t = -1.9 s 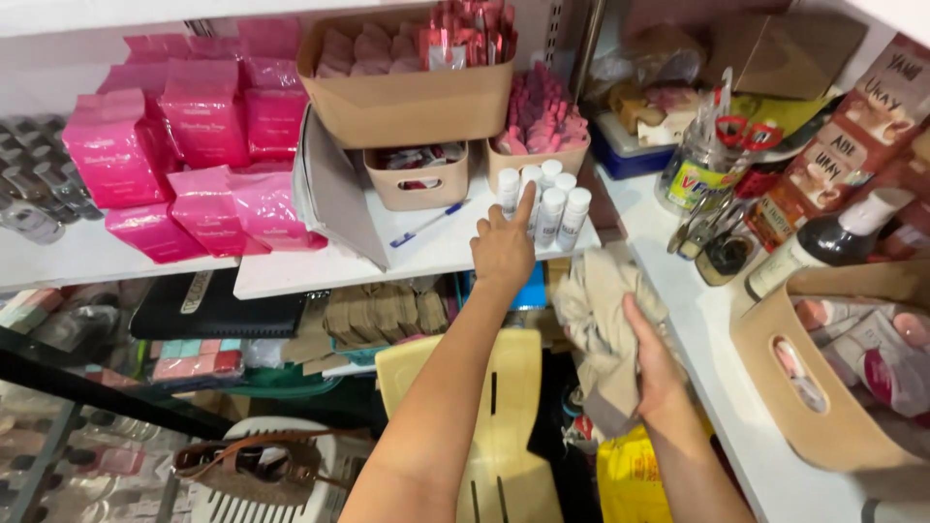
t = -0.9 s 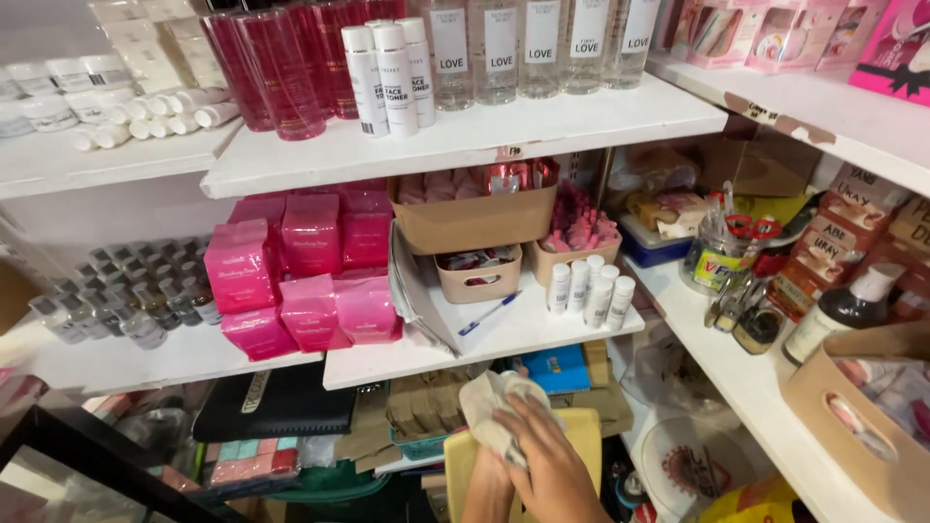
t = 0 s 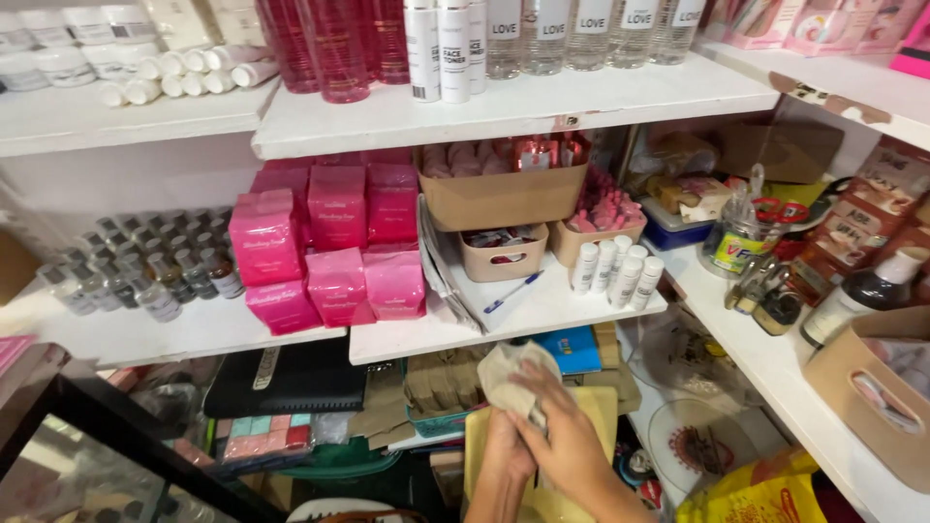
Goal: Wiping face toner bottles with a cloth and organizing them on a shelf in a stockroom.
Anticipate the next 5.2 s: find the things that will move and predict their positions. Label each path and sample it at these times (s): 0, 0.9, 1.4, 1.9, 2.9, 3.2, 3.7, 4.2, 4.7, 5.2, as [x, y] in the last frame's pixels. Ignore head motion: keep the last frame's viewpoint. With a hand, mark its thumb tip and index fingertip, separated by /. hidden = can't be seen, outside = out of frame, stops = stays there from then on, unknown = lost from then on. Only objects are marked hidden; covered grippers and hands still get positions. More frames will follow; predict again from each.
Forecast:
beige cloth: [516, 381] [517, 392] [593, 365] [526, 414] [576, 442] [611, 346] [544, 112] [463, 84] [464, 94] [463, 97]
white face toner bottle: hidden hidden [527, 374] [513, 362] [496, 321] [471, 191] [382, 64] [376, 66] [367, 67] [358, 61]
left hand: [506, 380]/[529, 368] [506, 384]/[525, 374] [504, 349]/[530, 344] [461, 352]/[509, 341] [478, 299]/[497, 291] [496, 196]/[450, 142] [408, 80]/[353, 29] [422, 93]/[385, 55] [405, 102]/[379, 68] [393, 91]/[356, 72]
right hand: [514, 416]/[513, 377] [518, 414]/[521, 384] [583, 365]/[579, 343] [537, 445]/[530, 408] [567, 445]/[565, 413] [607, 355]/[604, 316] [528, 97]/[556, 69] [408, 82]/[461, 22] [426, 114]/[472, 49] [421, 108]/[478, 63]

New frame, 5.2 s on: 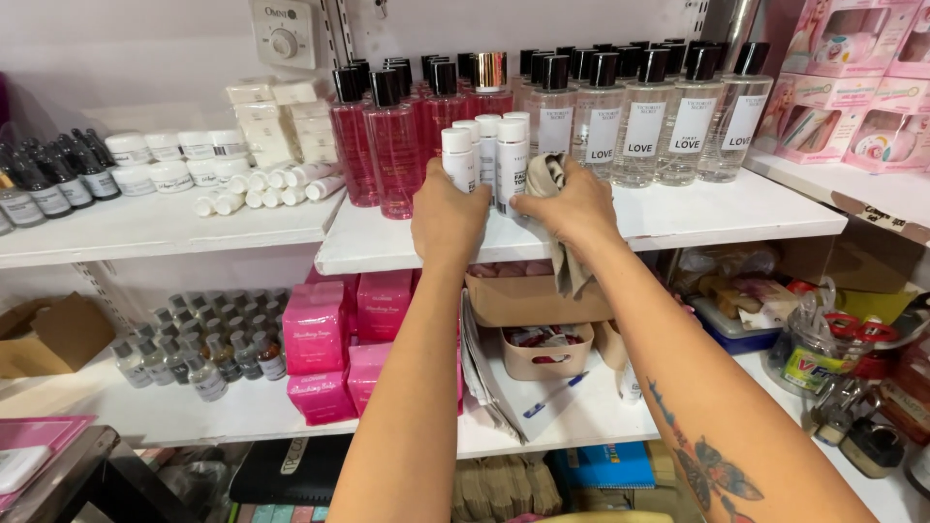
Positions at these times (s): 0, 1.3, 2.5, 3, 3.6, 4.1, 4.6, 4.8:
beige cloth: [552, 196] [538, 203] [550, 199] [545, 205] [544, 208] [717, 387] outside outside
white face toner bottle: [458, 164] [458, 175] [470, 169] [469, 171] [459, 184] [492, 215] stops
left hand: [488, 192]/[453, 172] [504, 219]/[434, 156] [507, 206]/[479, 167] [496, 205]/[442, 140] [481, 217]/[414, 158] [563, 418]/[543, 379] [704, 428]/[678, 392] [704, 410]/[676, 374]
right hand: [512, 207]/[567, 165] [509, 228]/[539, 173] [533, 216]/[547, 180] [533, 233]/[526, 190] [531, 233]/[540, 194] [720, 367]/[732, 331] [915, 496]/[846, 469] [890, 491]/[828, 471]

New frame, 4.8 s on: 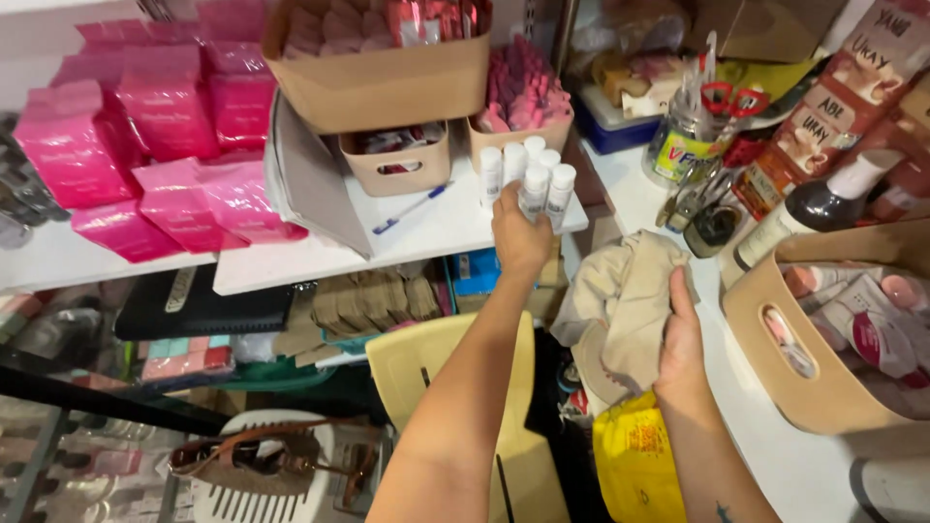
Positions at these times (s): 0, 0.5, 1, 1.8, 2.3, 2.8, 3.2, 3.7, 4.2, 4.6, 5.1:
beige cloth: [622, 308] [603, 280] [412, 340] [385, 355] [472, 321] [465, 457] [434, 305] [509, 393] [447, 5] outside outside
white face toner bottle: [533, 193] [502, 238] [466, 268] [412, 313] [414, 347] [421, 338] [453, 361] [389, 314] outside outside outside
left hand: [542, 215]/[517, 182] [497, 218]/[498, 213] [423, 328]/[446, 313] [407, 320]/[429, 308] [415, 307]/[451, 303] [412, 303]/[430, 298] [441, 309]/[474, 301] [373, 279]/[401, 262] outside outside outside
right hand: [679, 268]/[637, 259] [654, 234]/[605, 227] [405, 365]/[405, 329] [377, 380]/[383, 343] [478, 284]/[463, 284] [465, 442]/[462, 422] [424, 323]/[447, 289] [509, 407]/[509, 373] [425, 6]/outside outside outside

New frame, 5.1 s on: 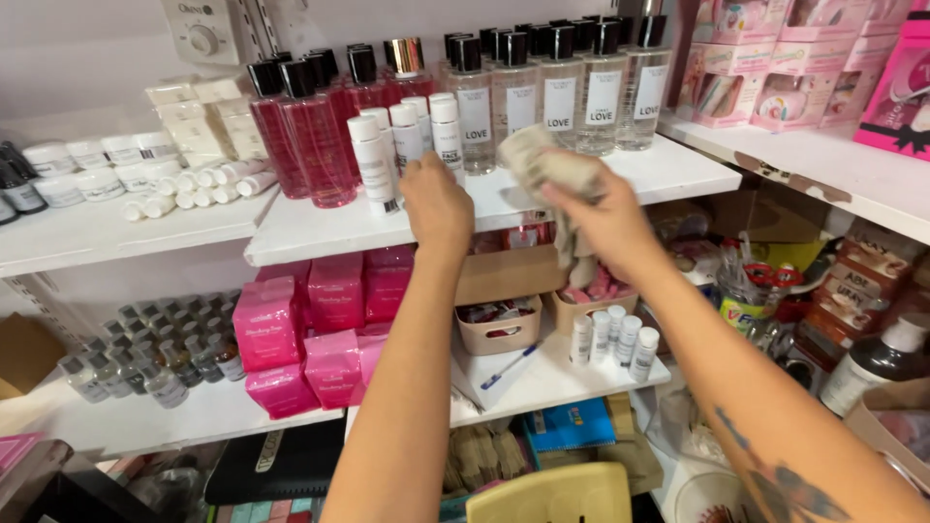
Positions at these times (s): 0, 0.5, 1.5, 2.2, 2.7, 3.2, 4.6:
beige cloth: [555, 182] [733, 390] [696, 437] [577, 446] [588, 490] outside [520, 430]
white face toner bottle: [448, 135] [453, 174] stops
white face toner bottle: [644, 353] [644, 353] [634, 345] [578, 418] [526, 485] [520, 465] [513, 474]
left hand: [445, 182]/[443, 171] [584, 368]/[579, 347] [648, 356]/[616, 347] [548, 446]/[568, 434] [505, 455]/[534, 456] [503, 467]/[529, 461] [489, 446]/[517, 442]
right hand: [551, 195]/[548, 164] [801, 368]/[748, 349] [717, 400]/[694, 395] [568, 489]/[567, 447] [576, 473]/[563, 448] outside/[517, 522] [512, 433]/[516, 418]

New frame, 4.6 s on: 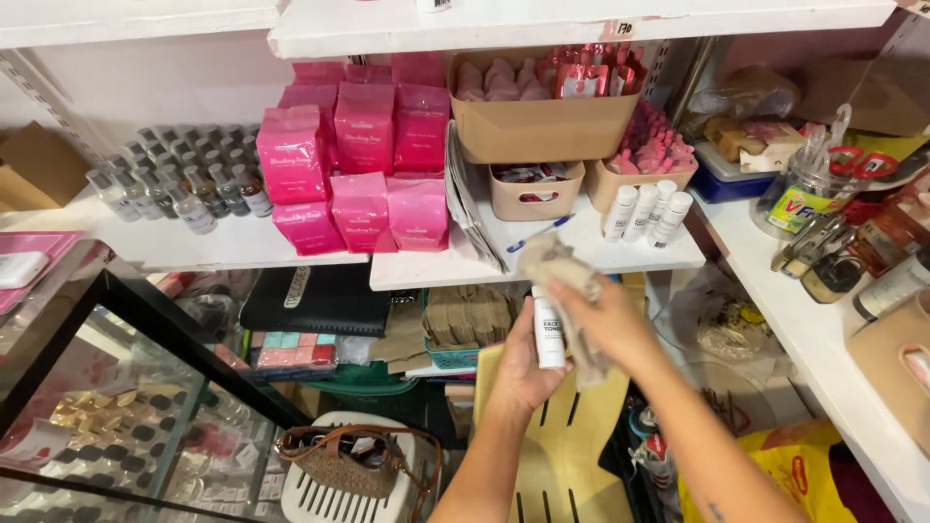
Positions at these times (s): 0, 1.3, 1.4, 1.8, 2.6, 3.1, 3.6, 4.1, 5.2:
beige cloth: [564, 288] [705, 14] [676, 28] [719, 40] [897, 149] [773, 370] [742, 376] [665, 314] [516, 357]
white face toner bottle: [549, 328] outside outside outside outside stops
white face toner bottle: [620, 212] [620, 212] [620, 212] [620, 212] [620, 212] [620, 212] [633, 224] [609, 320] hidden
left hand: [528, 300]/[556, 300] outside outside outside [624, 76]/[618, 36] [633, 258]/[618, 221] [630, 243]/[615, 213] [585, 303]/[608, 298] [506, 354]/[529, 333]
right hand: [557, 289]/[560, 277] [691, 4]/outside [656, 12]/outside [624, 34]/outside outside [740, 335]/[737, 299] [716, 378]/[731, 339] [616, 317]/[627, 278] [518, 394]/[520, 353]

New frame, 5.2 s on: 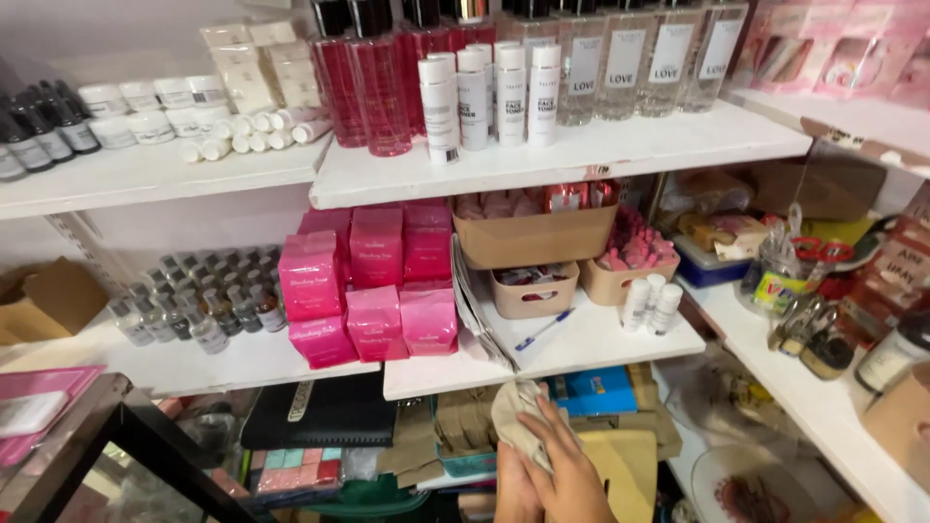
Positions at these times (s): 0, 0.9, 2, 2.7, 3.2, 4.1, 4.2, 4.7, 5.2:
beige cloth: [520, 415] [560, 406] [580, 460] [604, 444] [686, 219] [607, 159] [613, 159] [657, 145] [725, 365]
white face toner bottle: hidden [550, 371] [543, 388] [549, 356] [510, 100] [488, 94] [486, 93] [483, 109] [483, 109]
left hand: [510, 419]/[530, 396] [541, 393]/[565, 381] [514, 364]/[553, 377] [563, 358]/[537, 338] [533, 99]/[490, 70] [506, 124]/[471, 93] [502, 127]/[472, 97] [528, 191]/[515, 170] [619, 348]/[611, 302]
right hand: [526, 453]/[523, 412] [563, 443]/[563, 402] [589, 497]/[578, 455] [624, 411]/[589, 412] [691, 202]/[722, 134] [574, 120]/[594, 92] [575, 121]/[599, 86] [687, 124]/[678, 106] [780, 332]/[733, 324]

